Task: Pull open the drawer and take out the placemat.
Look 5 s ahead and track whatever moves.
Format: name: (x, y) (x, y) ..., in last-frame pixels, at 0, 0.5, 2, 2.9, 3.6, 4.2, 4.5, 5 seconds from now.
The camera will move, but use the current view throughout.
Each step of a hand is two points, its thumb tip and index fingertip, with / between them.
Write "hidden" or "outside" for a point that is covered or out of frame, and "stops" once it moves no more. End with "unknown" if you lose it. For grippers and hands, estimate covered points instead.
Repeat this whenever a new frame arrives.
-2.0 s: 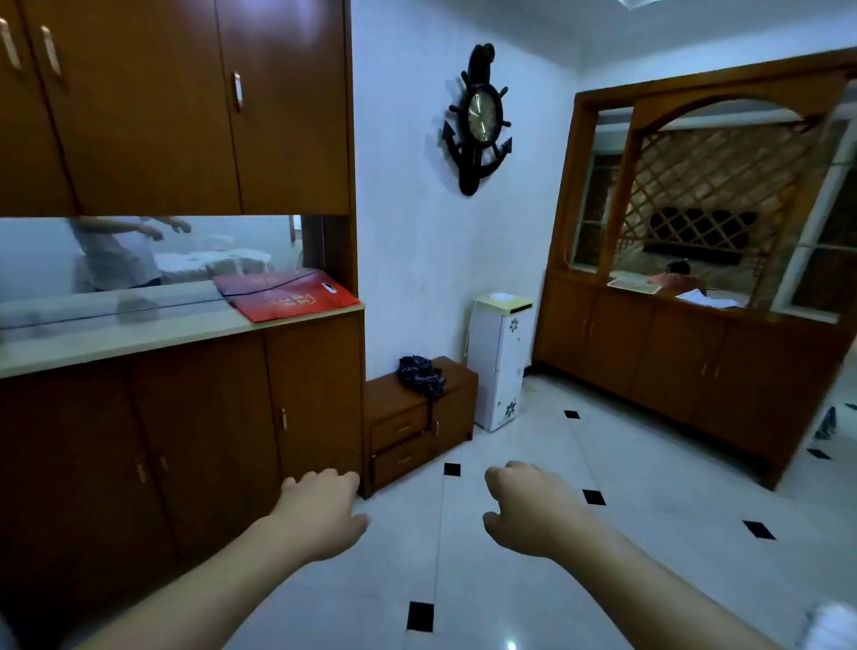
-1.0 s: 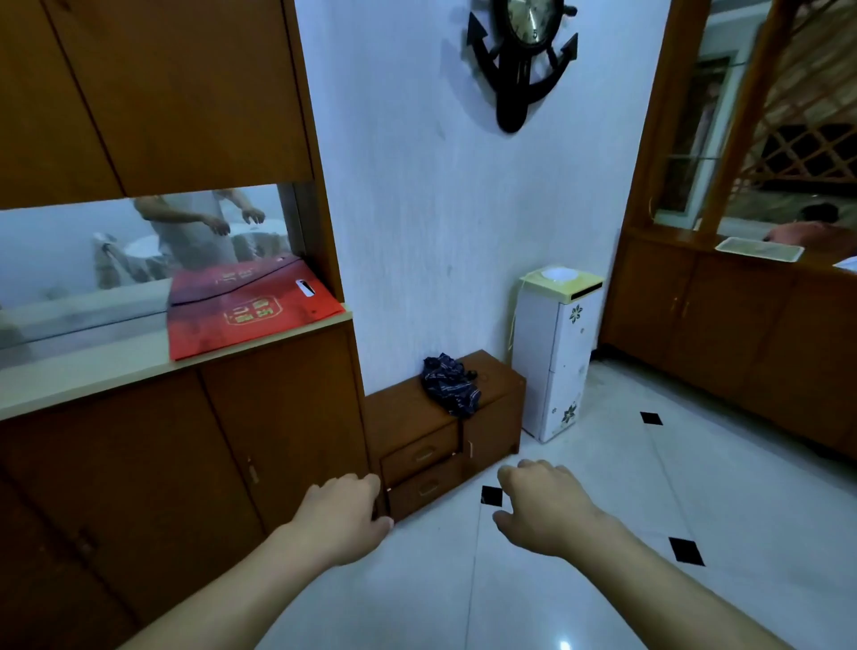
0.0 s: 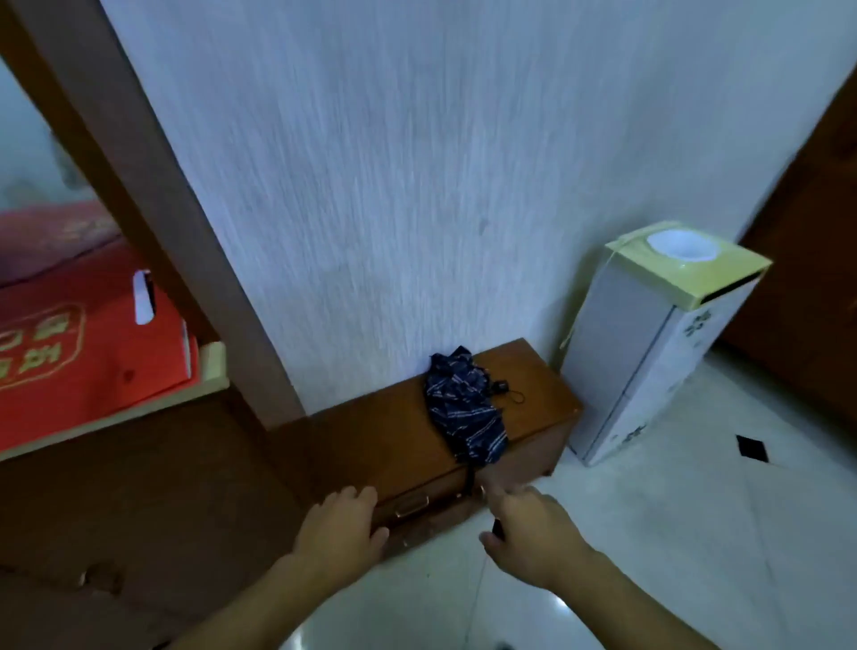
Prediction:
wooden drawer: (415, 500) (415, 500) (436, 549) stops
pink floral placemat: hidden hidden (417, 505) (417, 510) (416, 506) (431, 506) (437, 529) (436, 517)
left hand: (392, 523)/(379, 507) (416, 516)/(408, 506) (434, 595)/(431, 573) (405, 541)/(382, 544) (400, 538)/(374, 541) (395, 540)/(386, 563) (396, 549)/(387, 567) (393, 526)/(387, 541)
right hand: (481, 524)/(492, 505) (465, 494)/(471, 488) (460, 595)/(446, 573) (445, 518)/(458, 515) (457, 504)/(467, 493) (476, 493)/(469, 490) (483, 520)/(481, 524) (492, 505)/(494, 510)

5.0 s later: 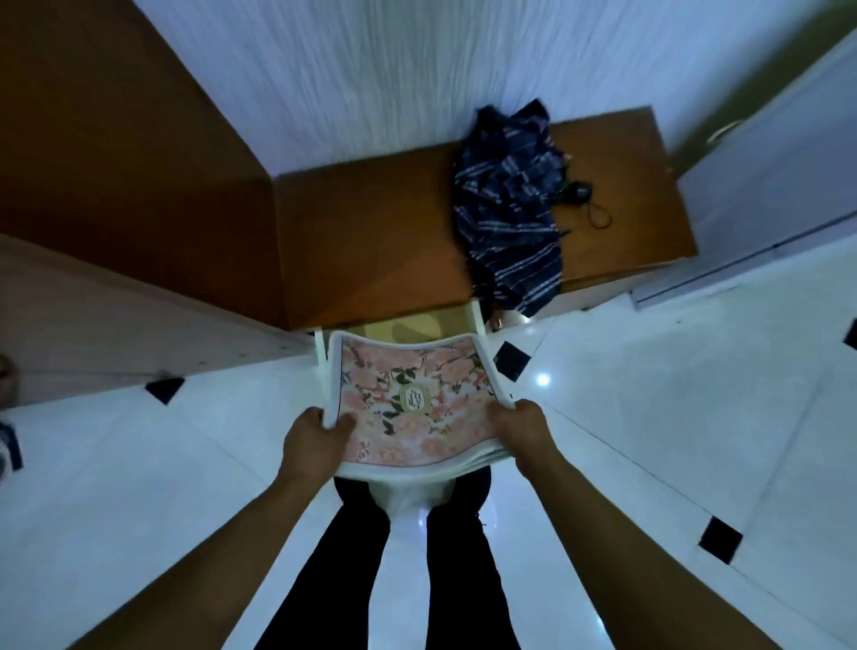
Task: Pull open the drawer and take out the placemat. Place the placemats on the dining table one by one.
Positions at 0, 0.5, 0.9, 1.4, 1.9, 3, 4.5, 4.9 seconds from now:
pink floral placemat: (415, 401) (468, 446) outside hidden hidden hidden hidden hidden
left hand: (351, 412)/(341, 427) (321, 459)/(302, 460) outside unknown
right hand: (494, 405)/(494, 414) (621, 610)/(603, 627) unknown

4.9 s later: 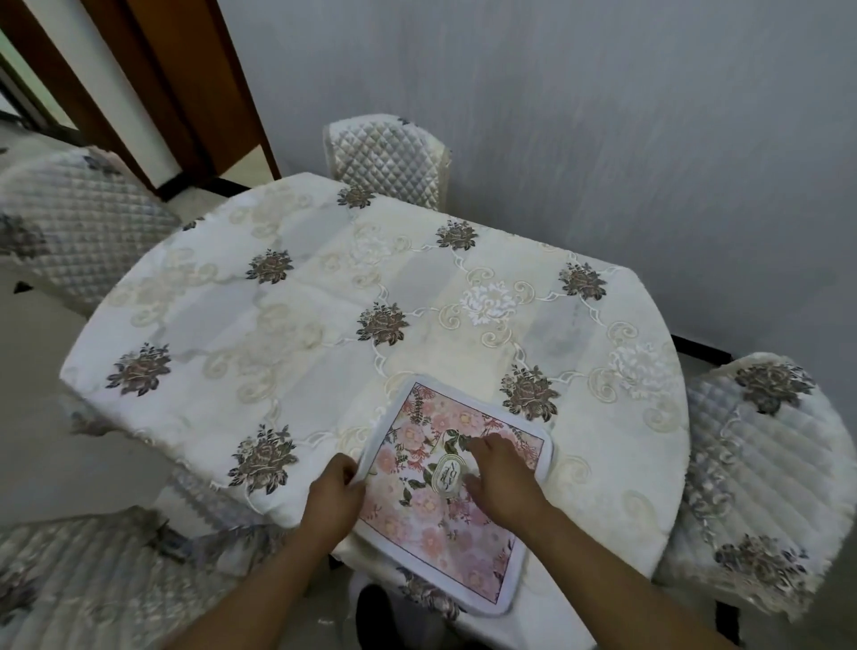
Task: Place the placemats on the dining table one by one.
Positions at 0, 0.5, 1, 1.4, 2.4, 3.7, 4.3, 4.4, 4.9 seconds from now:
pink floral placemat: (446, 478) (423, 471) (471, 399) (603, 433) (811, 433) (645, 368) (630, 392) (629, 394) (627, 399)
left hand: (359, 484)/(355, 481) (353, 436)/(355, 435) (377, 455)/(384, 447) (515, 450)/(513, 438) (716, 431)/(701, 439) (639, 403)/(641, 416) (628, 448)/(623, 448) (634, 449)/(632, 450) (670, 432)/(632, 424)
right hand: (466, 473)/(467, 442) (426, 396)/(430, 391) (550, 345)/(562, 362) (766, 425)/(761, 444) outside (673, 315)/(683, 315) (656, 339)/(670, 337) (658, 340)/(666, 339) (677, 419)/(638, 408)

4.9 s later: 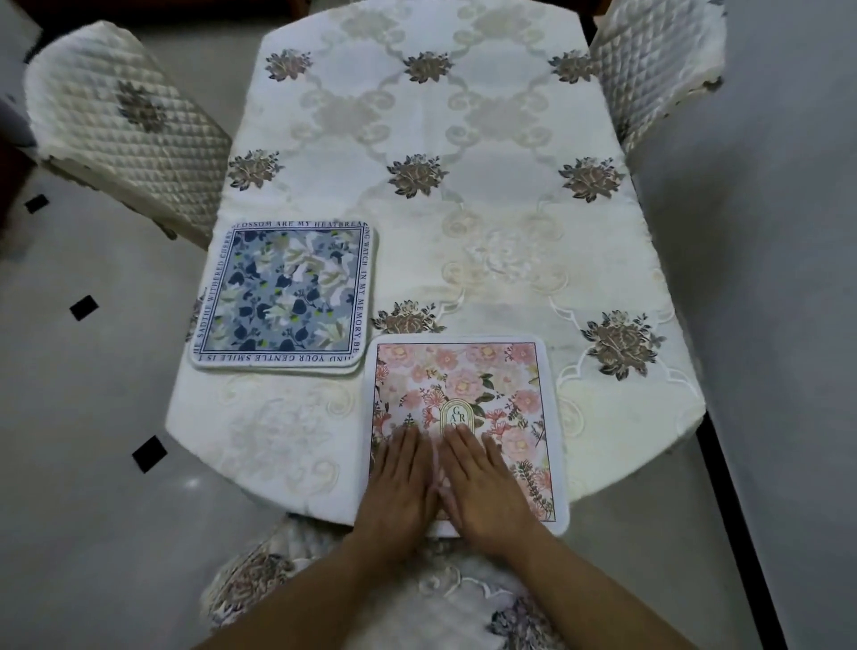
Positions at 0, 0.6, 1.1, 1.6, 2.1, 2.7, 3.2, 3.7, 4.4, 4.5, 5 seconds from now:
blue floral placemat: (285, 292) (285, 292) (285, 292) (285, 292) (285, 292) (285, 292) (285, 292) (284, 291) (275, 286) (264, 278) (187, 146)
left hand: (432, 487)/(422, 441) (439, 343)/(433, 316) (408, 382)/(392, 349) (384, 528)/(377, 478) (238, 432)/(239, 414) (2, 369)/(26, 353) (106, 285)/(117, 275) (233, 228)/(247, 217) (254, 205)/(253, 202) (241, 198)/(236, 196) (142, 72)/(139, 75)
right hand: (440, 485)/(444, 441) (442, 370)/(448, 328) (520, 374)/(535, 338) (521, 491)/(541, 491) (367, 413)/(375, 417) (172, 377)/(181, 379) (238, 325)/(235, 332) (280, 342)/(267, 343) (246, 337)/(239, 340) (241, 333)/(234, 336) (188, 195)/(187, 209)

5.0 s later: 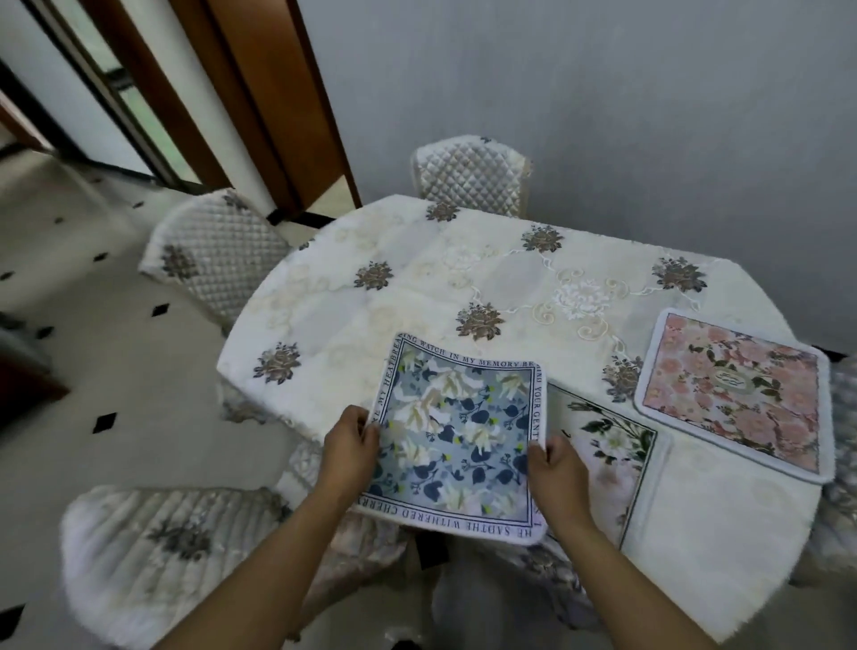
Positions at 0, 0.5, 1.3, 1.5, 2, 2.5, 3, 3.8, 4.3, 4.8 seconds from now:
blue floral placemat: (453, 436) (300, 430) (332, 366) (349, 358) (366, 373) stops
left hand: (374, 422)/(371, 428) (216, 416)/(212, 424) (271, 343)/(270, 348) (296, 332)/(295, 334) (306, 366)/(302, 360) (318, 383)/(326, 361) (389, 329)/(393, 314) (306, 388)/(315, 373) (302, 414)/(313, 395) (381, 578)/(388, 538)
right hand: (533, 445)/(536, 459) (366, 436)/(364, 458) (382, 378)/(379, 392) (395, 378)/(392, 390) (389, 399)/(404, 394) (353, 403)/(382, 388) (384, 339)/(401, 322) (346, 443)/(370, 445) (370, 509)/(391, 515) outside

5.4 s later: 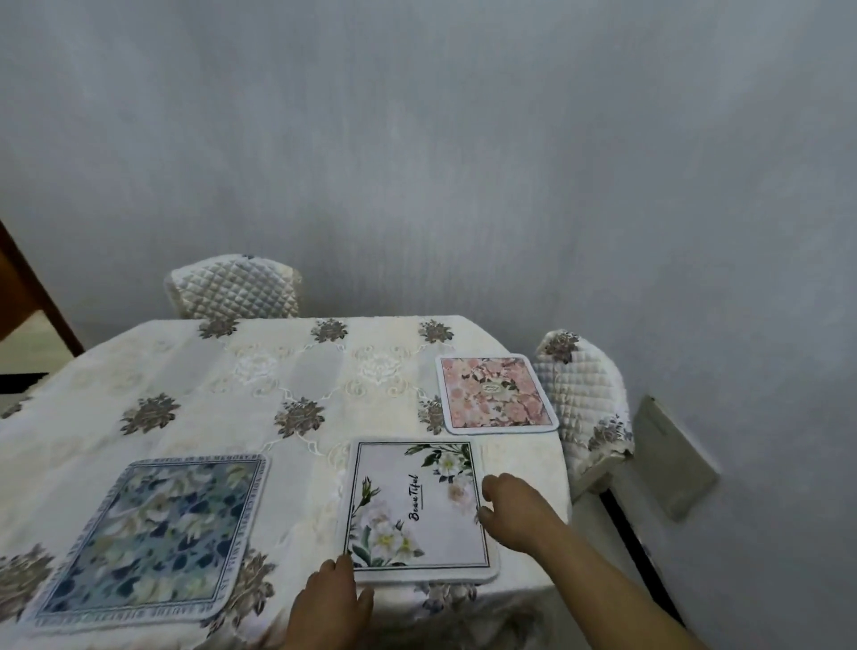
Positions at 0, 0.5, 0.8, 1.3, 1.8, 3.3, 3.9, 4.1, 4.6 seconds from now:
white placemat with corner flowers and script lettering: (416, 501) (412, 506) (416, 507) (424, 510) (442, 506) (515, 327) (503, 298) (503, 289) (482, 276)
left hand: (378, 583)/(356, 567) (382, 599)/(357, 617) (412, 560)/(421, 567) (427, 556)/(418, 588) (421, 562)/(435, 567) (510, 346)/(514, 359) (514, 314)/(529, 317) (521, 305)/(536, 306) (497, 292)/(509, 294)
right hand: (481, 503)/(489, 498) (444, 448)/(446, 444) (434, 454)/(433, 443) (445, 440)/(450, 439) (473, 444)/(481, 446) (545, 287)/(558, 293) (507, 267)/(519, 269) (499, 259)/(510, 261) (478, 247)/(489, 249)

